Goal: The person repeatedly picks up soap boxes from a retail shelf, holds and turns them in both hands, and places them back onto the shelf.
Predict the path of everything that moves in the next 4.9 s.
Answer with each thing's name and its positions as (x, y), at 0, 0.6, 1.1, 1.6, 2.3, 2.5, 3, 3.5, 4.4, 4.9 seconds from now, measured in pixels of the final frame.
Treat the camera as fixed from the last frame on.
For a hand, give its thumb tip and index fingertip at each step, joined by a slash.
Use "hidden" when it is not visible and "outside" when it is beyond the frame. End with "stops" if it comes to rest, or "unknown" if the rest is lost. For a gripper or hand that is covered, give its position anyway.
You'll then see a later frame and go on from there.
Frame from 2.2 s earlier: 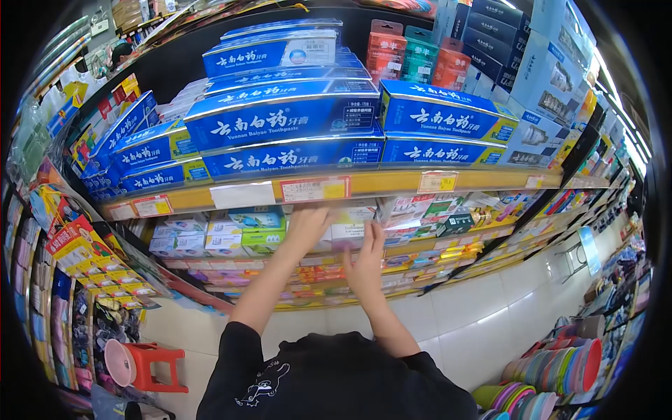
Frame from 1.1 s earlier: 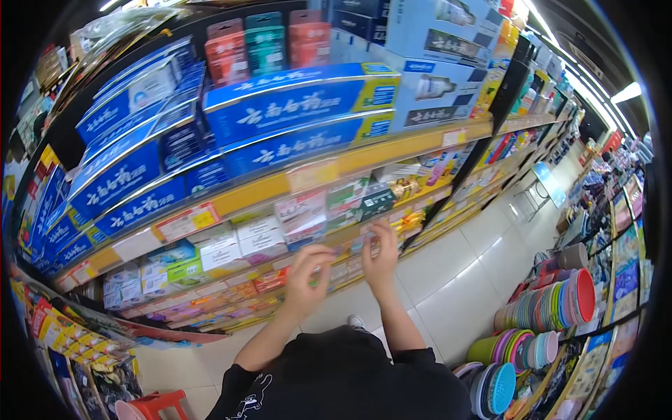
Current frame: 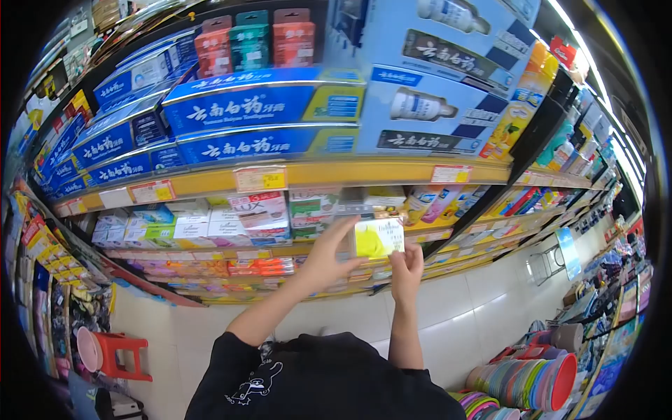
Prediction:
white and yellow soap box: (379, 237) (218, 249) (217, 217) (224, 209) hidden hidden hidden hidden hidden hidden
white and yellow soap box: (384, 196) (384, 196) (384, 196) (384, 196) (384, 196) (384, 196) (389, 208) (252, 262) (209, 216) (210, 214)
left hand: (360, 259)/(357, 218) (211, 264)/(201, 247) (205, 226)/(198, 211) (212, 214)/(209, 199) (351, 258)/(352, 227) (380, 215)/(369, 191) (381, 227)/(375, 193) (237, 280)/(227, 268) (191, 228)/(179, 208) (168, 237)/(162, 229)
right hand: (393, 254)/(400, 244) (242, 274)/(241, 247) (213, 261)/(222, 232) (207, 242)/(222, 218) (378, 233)/(392, 221) (388, 221)/(403, 207) (399, 225)/(410, 214) (270, 288)/(282, 264) (210, 257)/(215, 231) (184, 272)/(186, 254)

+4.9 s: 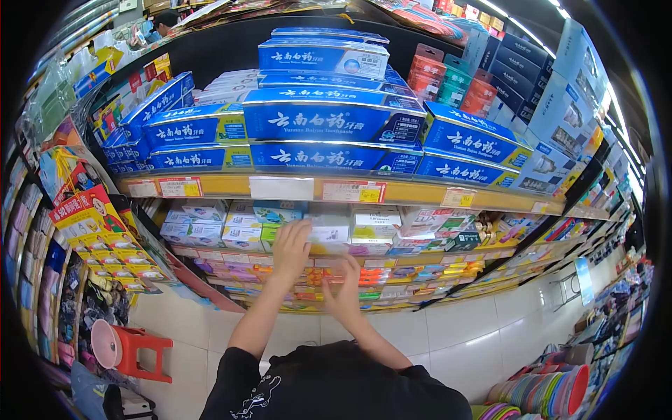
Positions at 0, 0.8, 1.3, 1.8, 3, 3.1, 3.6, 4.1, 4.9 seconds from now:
white and green LUX soap box: (328, 235) (445, 281) (499, 231) (488, 226) (488, 226) (488, 226) (488, 226) (488, 226) hidden
white and green LUX soap box: hidden hidden hidden hidden (333, 221) (334, 228) (387, 281) (482, 266) (496, 224)
left hand: (309, 241)/(308, 231) (431, 296)/(435, 269) (491, 255)/(495, 234) (489, 248)/(494, 231) (321, 231)/(322, 218) (324, 241)/(319, 231) (384, 286)/(370, 261) (468, 288)/(466, 257) (486, 256)/(490, 239)
right hand: (326, 279)/(338, 259) (450, 288)/(455, 281) (506, 243)/(511, 236) (496, 244)/(509, 235) (343, 298)/(349, 284) (341, 297)/(350, 280) (395, 289)/(412, 268) (491, 277)/(496, 269) (492, 255)/(500, 248)

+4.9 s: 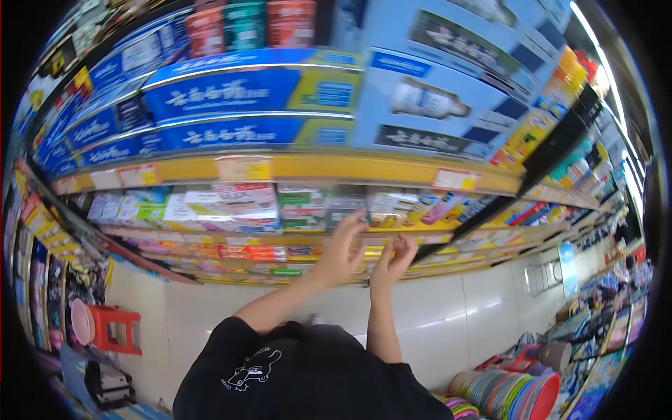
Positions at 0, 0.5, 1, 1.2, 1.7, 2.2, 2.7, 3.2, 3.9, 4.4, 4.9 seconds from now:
white and green LUX soap box: hidden hidden hidden hidden (159, 201) (155, 227) (252, 263) (390, 206) (389, 197) (389, 197) (398, 197)
left hand: (362, 246)/(362, 224) (172, 195)/(171, 189) (179, 178)/(181, 160) (174, 185)/(177, 169) (158, 212)/(152, 205) (155, 243)/(145, 244) (242, 282)/(219, 249) (369, 226)/(358, 195) (350, 235)/(347, 212) (340, 259)/(339, 221) (388, 199)/(385, 174)
right hand: (386, 245)/(399, 236) (251, 281)/(248, 273) (208, 295)/(206, 281) (204, 297)/(203, 283) (195, 227)/(211, 217) (205, 216)/(218, 208) (271, 276)/(289, 257) (403, 227)/(416, 215) (401, 219)/(418, 213) (383, 233)/(402, 222) (406, 211)/(424, 200)

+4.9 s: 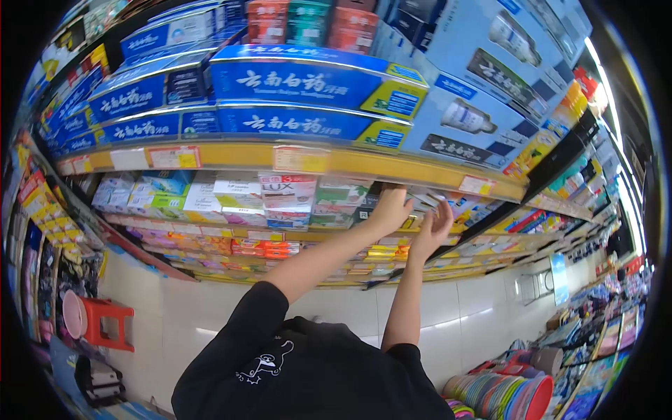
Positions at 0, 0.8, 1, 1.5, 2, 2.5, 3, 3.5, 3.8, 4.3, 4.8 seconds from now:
white and green LUX soap box: (413, 202) (413, 202) (413, 202) (413, 202) (413, 202) (413, 202) (413, 202) (419, 203) (411, 280) (219, 262) (191, 177)
white and green LUX soap box: (422, 198) (219, 252) (191, 234) (198, 177) hidden hidden hidden hidden hidden hidden hidden
left hand: (414, 200)/(412, 177) (212, 273)/(201, 272) (185, 255)/(174, 256) (180, 217)/(175, 207) (181, 262)/(179, 258) (225, 280)/(224, 278) (402, 240)/(406, 204) (416, 219)/(409, 185) (397, 301)/(405, 254) (216, 282)/(193, 236) (166, 263)/(160, 251)
right hand: (429, 212)/(444, 202) (230, 265)/(240, 236) (201, 242)/(200, 213) (206, 186)/(214, 163) (209, 140)/(216, 119) (215, 248)/(212, 218) (402, 275)/(410, 261) (420, 289)/(429, 272) (450, 276)/(444, 250) (230, 250)/(233, 235) (194, 179)/(199, 155)

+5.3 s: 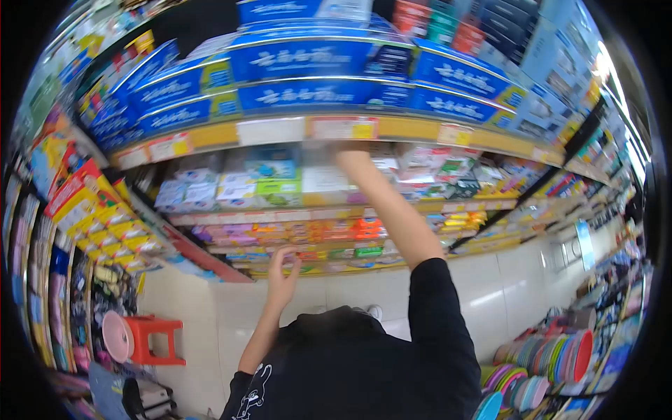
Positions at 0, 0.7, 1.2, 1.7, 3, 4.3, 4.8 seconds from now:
white and green LUX soap box: hidden (504, 173) (495, 176) (524, 206) hidden hidden hidden
left hand: (299, 262)/(296, 252) (479, 219)/(485, 198) (489, 186)/(479, 157) (503, 216)/(511, 191) (309, 292)/(308, 287) (382, 256)/(383, 255) (257, 187)/(240, 166)
right hand: (324, 136)/(327, 122) (489, 253)/(490, 245) (504, 270)/(504, 264) (526, 233)/(524, 222) (329, 148)/(330, 122) (458, 200)/(454, 200) (296, 199)/(301, 174)

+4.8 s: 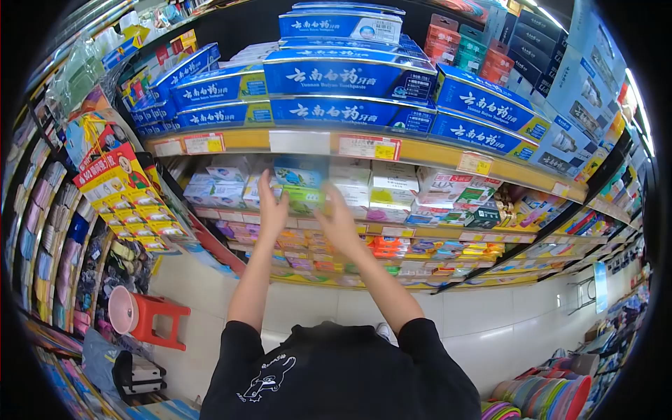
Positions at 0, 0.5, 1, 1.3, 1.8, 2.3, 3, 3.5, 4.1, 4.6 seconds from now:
blue soap box with leaf print: (297, 174) (303, 196) (456, 251) (505, 249) (508, 209) stops
blue soap box with leaf print: hidden (305, 167) (305, 167) (305, 167) (305, 167) (305, 167) (305, 167) (304, 169) (327, 226) (481, 264)
left hand: (283, 192)/(269, 170) (293, 221)/(275, 196) (436, 275)/(439, 250) (489, 273)/(497, 252) (507, 234)/(507, 204) (497, 247)/(500, 219) (291, 195)/(278, 178) (292, 173)/(282, 156) (315, 246)/(291, 231) (470, 283)/(469, 262)
right hand: (317, 208)/(325, 186) (326, 220)/(335, 196) (467, 264)/(483, 256) (516, 262)/(525, 254) (511, 222)/(522, 214) (511, 236)/(524, 228) (333, 267)/(329, 264) (346, 275)/(342, 272) (359, 283)/(370, 258) (482, 274)/(497, 264)

